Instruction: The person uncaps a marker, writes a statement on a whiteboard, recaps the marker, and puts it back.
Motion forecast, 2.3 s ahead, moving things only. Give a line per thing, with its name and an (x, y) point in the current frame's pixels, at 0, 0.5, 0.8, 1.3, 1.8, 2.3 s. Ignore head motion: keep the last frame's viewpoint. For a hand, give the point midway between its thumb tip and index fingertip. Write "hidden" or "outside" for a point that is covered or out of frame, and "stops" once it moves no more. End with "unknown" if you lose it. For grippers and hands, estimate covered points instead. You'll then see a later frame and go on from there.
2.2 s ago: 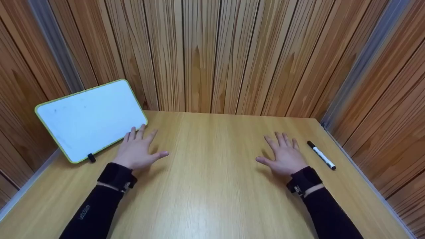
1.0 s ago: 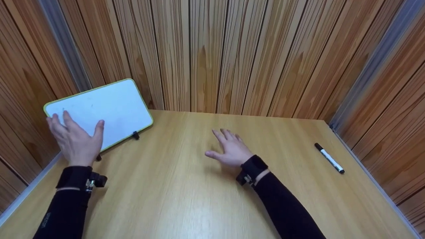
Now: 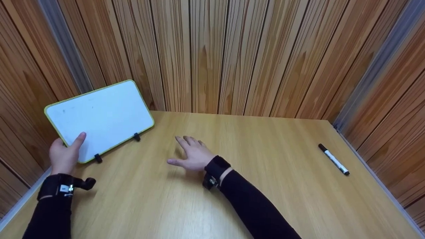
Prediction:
small whiteboard with green frame: (101, 121) (100, 120) (101, 121) (104, 125) (114, 133) (123, 136)
left hand: (80, 135) (86, 137) (86, 136) (88, 142) (93, 147) (99, 147)
right hand: (175, 149) (168, 144) (164, 141) (161, 137) (163, 131) (164, 136)

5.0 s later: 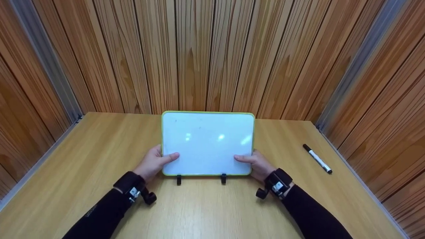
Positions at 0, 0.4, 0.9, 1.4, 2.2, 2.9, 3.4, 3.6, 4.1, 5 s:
small whiteboard with green frame: (208, 144) (210, 147) (213, 152) (213, 152) (215, 157) (217, 159) (218, 163) stops
left hand: (182, 150) (184, 154) (186, 158) (186, 159) (188, 163) (189, 166) stops
right hand: (235, 152) (239, 158) (243, 163) (242, 163) (245, 168) (247, 170) (248, 172) (248, 174) (258, 165) (308, 150)

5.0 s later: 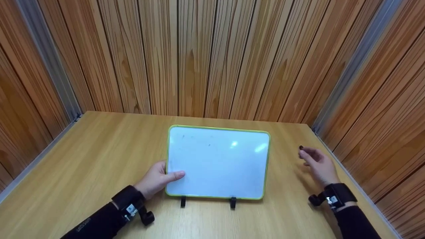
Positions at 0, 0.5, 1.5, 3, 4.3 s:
white marker with black end: (314, 160) (314, 160) (318, 164) (300, 138) (239, 178)
black marker cap: (301, 148) (301, 148) (308, 151) (289, 121) (220, 167)
left hand: (189, 168) (189, 169) (189, 169) (188, 166) (202, 170)
right hand: (304, 151) (321, 161) (324, 168) (300, 143) (242, 184)

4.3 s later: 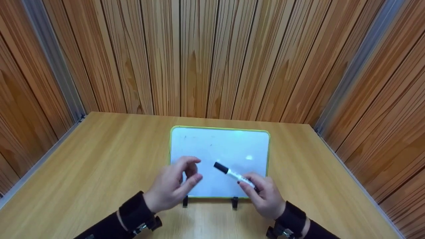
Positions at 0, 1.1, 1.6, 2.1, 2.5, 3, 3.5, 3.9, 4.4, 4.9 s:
white marker with black end: (240, 178) (225, 197) (224, 197) (263, 162) (255, 164) (250, 168) (247, 169) (242, 171) (233, 175) (227, 179)
black marker cap: (221, 167) (210, 194) (209, 194) (176, 165) (186, 173) (187, 174) (179, 168) (168, 163) (154, 157) (137, 156)
left hand: (204, 170) (215, 199) (210, 199) (183, 173) (188, 180) (189, 179) (182, 171) (174, 165) (159, 159) (144, 157)
right hand: (244, 184) (230, 203) (231, 204) (264, 171) (260, 172) (255, 174) (252, 176) (248, 178) (239, 183) (233, 187)

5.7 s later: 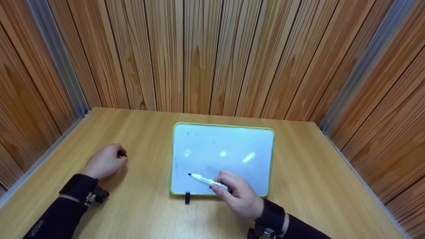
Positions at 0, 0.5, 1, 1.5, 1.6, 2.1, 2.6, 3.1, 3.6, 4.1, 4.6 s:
white marker with black end: (208, 181) (199, 184) (191, 188) (187, 191) (187, 191) (186, 191) (187, 190) (189, 190) (192, 186) (202, 189) (209, 186)
left hand: (129, 157) (123, 158) (122, 160) (120, 159) (118, 153) (144, 141) (179, 174) (184, 186) (184, 188) (193, 193) (191, 183)
right hand: (215, 189) (207, 192) (198, 195) (193, 197) (193, 197) (192, 197) (192, 197) (193, 196) (196, 187) (198, 190) (200, 186)

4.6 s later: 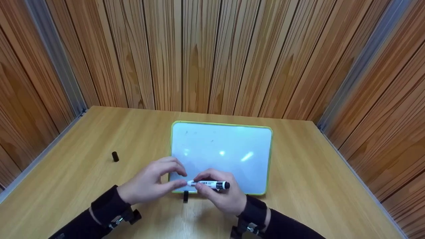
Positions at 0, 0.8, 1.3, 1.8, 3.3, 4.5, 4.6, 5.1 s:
small whiteboard with green frame: (220, 158) (220, 158) (221, 158) (226, 160) (231, 161) stops
white marker with black end: (207, 185) (213, 176) (215, 172) (221, 165) (216, 157) (216, 161) (216, 163) (213, 170)
left hand: (190, 181) (181, 158) (185, 162) (191, 164) (197, 165) stops
right hand: (198, 184) (206, 175) (207, 172) (214, 163) (210, 155) (208, 160) (207, 161) (204, 172)

